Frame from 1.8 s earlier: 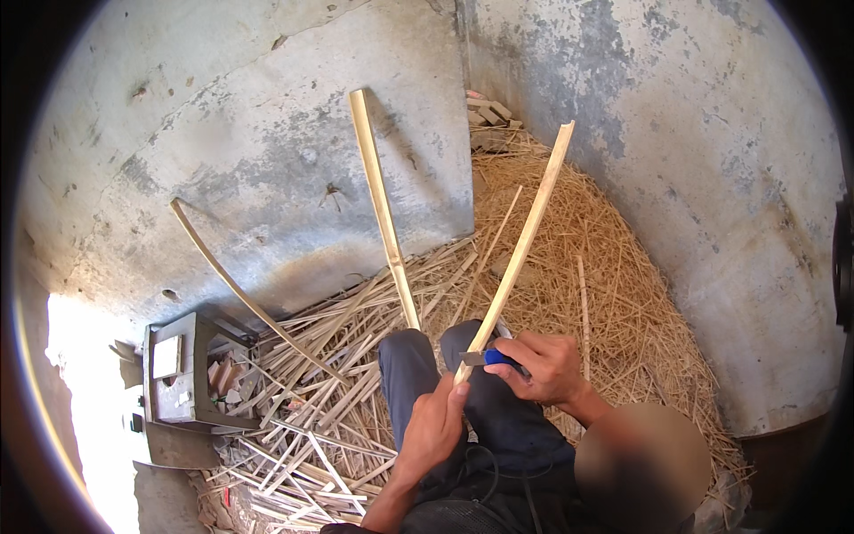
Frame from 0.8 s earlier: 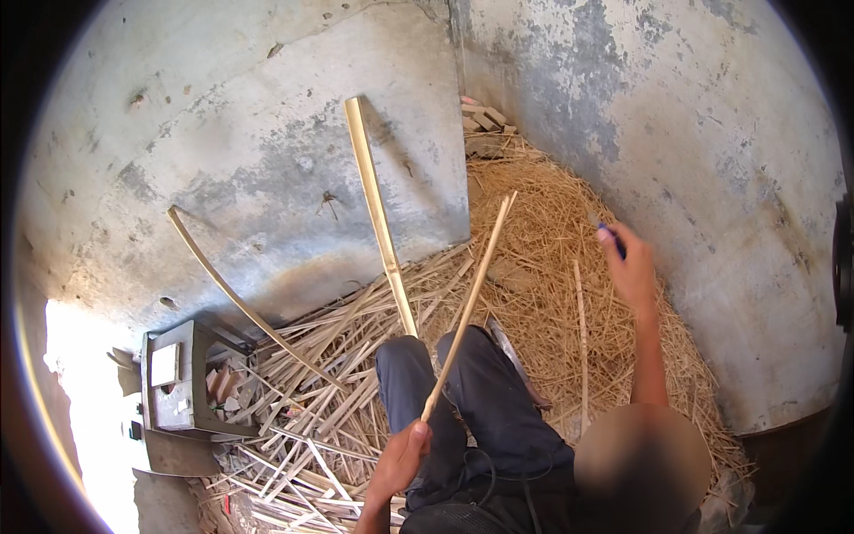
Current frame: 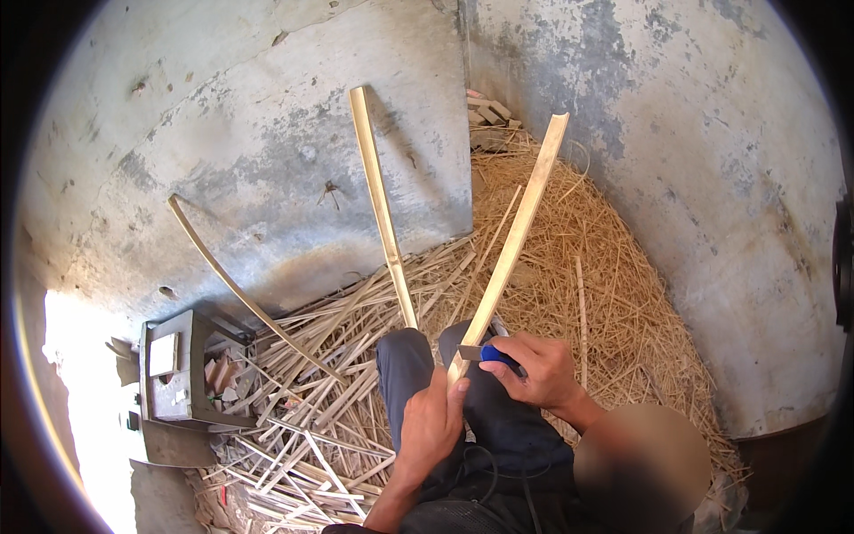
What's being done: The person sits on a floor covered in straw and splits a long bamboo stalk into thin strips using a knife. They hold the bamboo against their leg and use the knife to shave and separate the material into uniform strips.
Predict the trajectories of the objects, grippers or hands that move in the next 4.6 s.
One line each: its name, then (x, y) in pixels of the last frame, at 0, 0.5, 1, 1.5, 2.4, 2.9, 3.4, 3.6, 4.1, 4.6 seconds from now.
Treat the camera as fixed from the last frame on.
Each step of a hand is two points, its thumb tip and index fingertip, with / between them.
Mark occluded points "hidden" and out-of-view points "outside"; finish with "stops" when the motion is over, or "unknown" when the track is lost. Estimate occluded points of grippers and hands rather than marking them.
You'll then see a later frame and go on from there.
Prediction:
long split bamboo strip: (503, 271) (506, 288) (487, 342) (503, 285) (501, 320) (503, 283) (504, 277) (502, 281) (509, 305) (477, 310)
blue-handled knife: (488, 354) (518, 317) (620, 217) (497, 355) (582, 253) (497, 359) (488, 360) (487, 360) (556, 279) (583, 269)
left hand: (464, 382)/(451, 386) (456, 397)/(443, 404) (439, 433)/(422, 439) (471, 385)/(449, 390) (458, 412)/(437, 423) (458, 391)/(448, 399) (464, 387)/(448, 390) (461, 390)/(444, 393) (460, 410)/(441, 416) (447, 405)/(429, 413)
right hand: (482, 367)/(493, 345) (509, 329)/(521, 310) (608, 210)/(609, 213) (492, 366)/(501, 345) (576, 256)/(579, 253) (491, 369)/(501, 348) (480, 373)/(490, 352) (479, 373)/(491, 352) (542, 289)/(550, 275) (583, 286)/(587, 265)

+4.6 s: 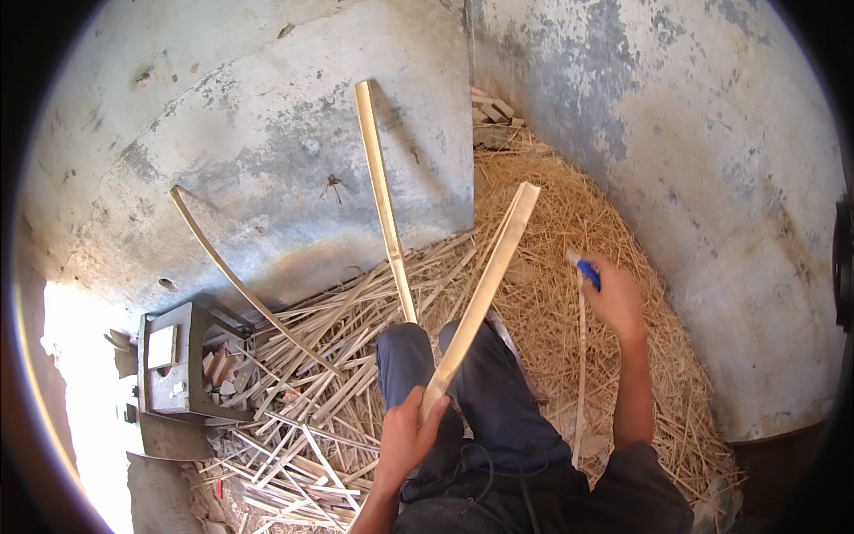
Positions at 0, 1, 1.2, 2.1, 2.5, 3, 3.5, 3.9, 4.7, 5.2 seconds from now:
long split bamboo strip: (479, 306) (525, 265) (524, 264) (506, 279) (496, 302) (493, 336) (504, 294) (509, 314) (496, 286) (514, 262)
blue-handled knife: (584, 267) (516, 340) (509, 340) (516, 321) (537, 284) (630, 233) (571, 280) (595, 233) (564, 272) (501, 354)
left hand: (447, 400)/(429, 408) (485, 366)/(468, 371) (485, 366)/(467, 373) (470, 376)/(452, 385) (462, 390)/(443, 400) (450, 417)/(434, 423) (466, 381)/(457, 393) (467, 394)/(455, 402) (448, 382)/(450, 397) (461, 369)/(471, 384)
right hand: (585, 285)/(589, 264) (507, 352)/(514, 331) (501, 353)/(510, 331) (508, 331)/(518, 313) (524, 297)/(532, 283) (616, 229)/(619, 235) (556, 278)/(563, 262) (575, 228)/(579, 216) (563, 282)/(560, 276) (494, 368)/(500, 345)

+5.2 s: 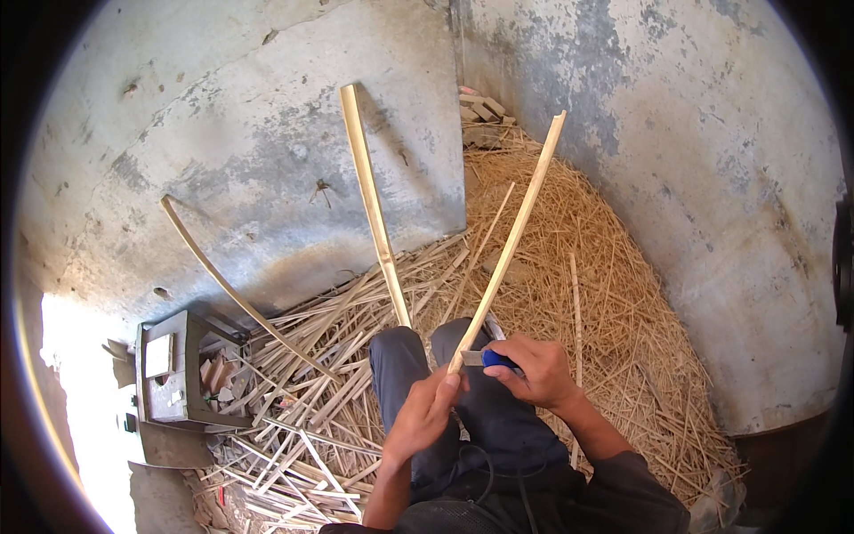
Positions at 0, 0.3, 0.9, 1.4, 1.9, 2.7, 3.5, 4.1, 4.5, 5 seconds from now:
long split bamboo strip: (503, 264) (502, 264) (497, 269) (496, 270) (502, 291) (493, 350) (509, 278) (507, 281) (486, 296) (500, 280)
blue-handled knife: (491, 358) (485, 355) (485, 351) (487, 343) (528, 294) (620, 217) (497, 346) (496, 346) (558, 297) (487, 355)
left hand: (452, 373)/(462, 388) (456, 374)/(457, 383) (456, 374)/(451, 380) (454, 379)/(445, 387) (454, 392)/(445, 400) (441, 435)/(429, 441) (471, 373)/(451, 380) (468, 378)/(450, 387) (453, 395)/(435, 404) (469, 377)/(448, 381)
right hand: (485, 372)/(491, 348) (479, 369)/(485, 344) (479, 363)/(486, 341) (481, 357)/(493, 335) (510, 313)/(521, 297) (606, 215)/(607, 218) (487, 359)/(499, 340) (501, 342)/(511, 325) (548, 303)/(554, 292) (478, 367)/(488, 346)

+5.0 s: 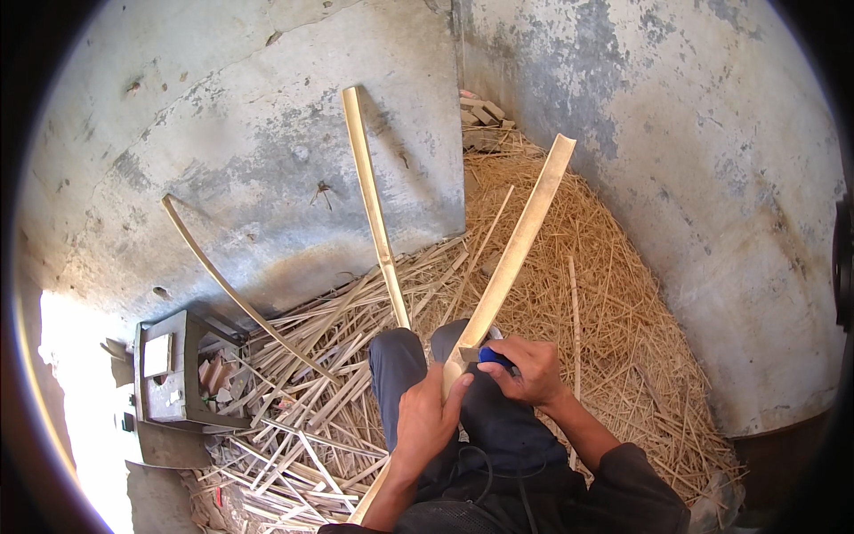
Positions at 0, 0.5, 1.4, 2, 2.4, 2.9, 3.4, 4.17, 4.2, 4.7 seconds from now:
long split bamboo strip: (500, 282) (498, 289) (493, 347) (495, 278) (501, 272) (493, 290) (495, 315) (485, 290) (489, 284) (508, 276)
blue-handled knife: (487, 355) (501, 336) (623, 217) (514, 335) (488, 350) (501, 331) (546, 273) (563, 281) (554, 291) (495, 344)
left hand: (469, 377)/(448, 382) (462, 382)/(446, 390) (442, 434)/(423, 441) (462, 380)/(441, 388) (466, 377)/(443, 383) (462, 384)/(442, 390) (456, 411)/(435, 419) (450, 384)/(440, 386) (452, 383)/(442, 384) (472, 377)/(450, 377)
right hand: (478, 368)/(488, 347) (493, 345)/(504, 330) (611, 213)/(610, 216) (505, 339)/(515, 322) (479, 362)/(488, 342) (493, 342)/(503, 325) (540, 278)/(545, 264) (553, 287)/(557, 281) (546, 296)/(551, 287) (489, 357)/(498, 336)

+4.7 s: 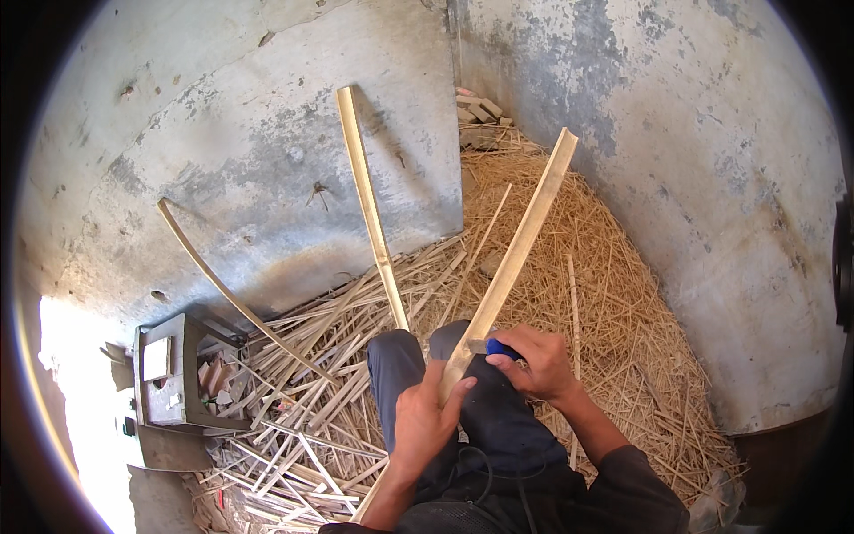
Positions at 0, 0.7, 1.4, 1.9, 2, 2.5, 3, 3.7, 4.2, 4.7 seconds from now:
long split bamboo strip: (506, 278) (503, 284) (499, 293) (501, 283) (499, 286) (498, 291) (498, 319) (489, 281) (510, 275) (502, 280)
blue-handled knife: (494, 347) (494, 346) (509, 341) (488, 355) (488, 355) (490, 353) (555, 268) (528, 319) (490, 355) (482, 358)
left hand: (471, 380)/(449, 380) (469, 381)/(450, 379) (465, 391)/(447, 393) (467, 385)/(450, 387) (466, 386)/(450, 388) (461, 391)/(446, 398) (457, 418)/(443, 422) (447, 387)/(449, 402) (468, 379)/(459, 385) (460, 385)/(452, 392)
right hand: (488, 360)/(496, 339) (491, 349)/(501, 332) (501, 350)/(509, 331) (479, 366)/(489, 348) (478, 367)/(490, 348) (482, 364)/(496, 345) (555, 266)/(559, 255) (521, 324)/(528, 310) (482, 369)/(492, 349) (475, 370)/(488, 350)

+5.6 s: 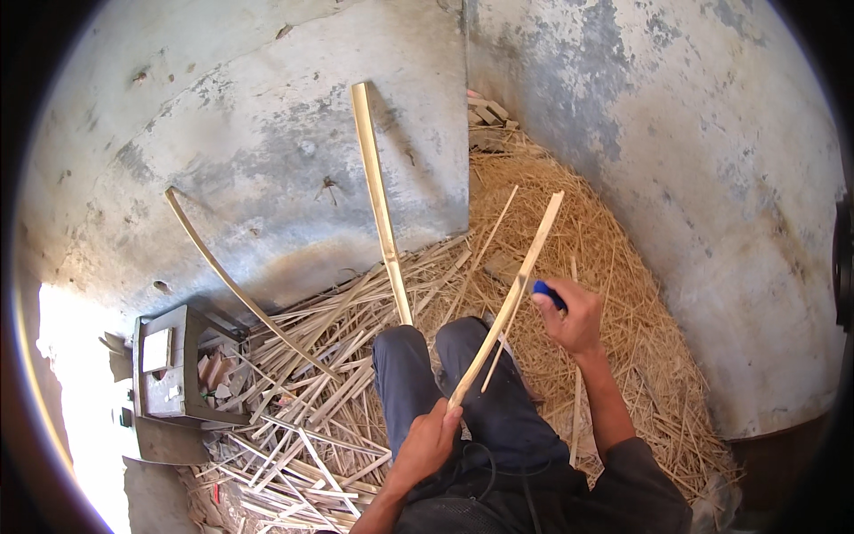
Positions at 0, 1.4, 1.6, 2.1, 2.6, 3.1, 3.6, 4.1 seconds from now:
long split bamboo strip: (506, 311) (495, 276) (500, 273) (519, 266) (514, 269) (493, 312) (515, 279) (509, 286)
blue-handled knife: (542, 288) (521, 318) (523, 325) (508, 343) (503, 342) (612, 254) (498, 353) (497, 350)
left hand: (458, 411)/(450, 419) (443, 360)/(471, 389) (450, 357)/(482, 382) (480, 370)/(478, 353) (479, 370)/(470, 354) (461, 404)/(457, 394) (480, 380)/(466, 361) (472, 381)/(459, 365)
right hand: (537, 291)/(547, 279) (512, 329)/(518, 311) (513, 336)/(517, 320) (499, 357)/(509, 334) (495, 356)/(509, 335) (599, 260)/(603, 256) (489, 366)/(502, 346) (489, 362)/(503, 344)

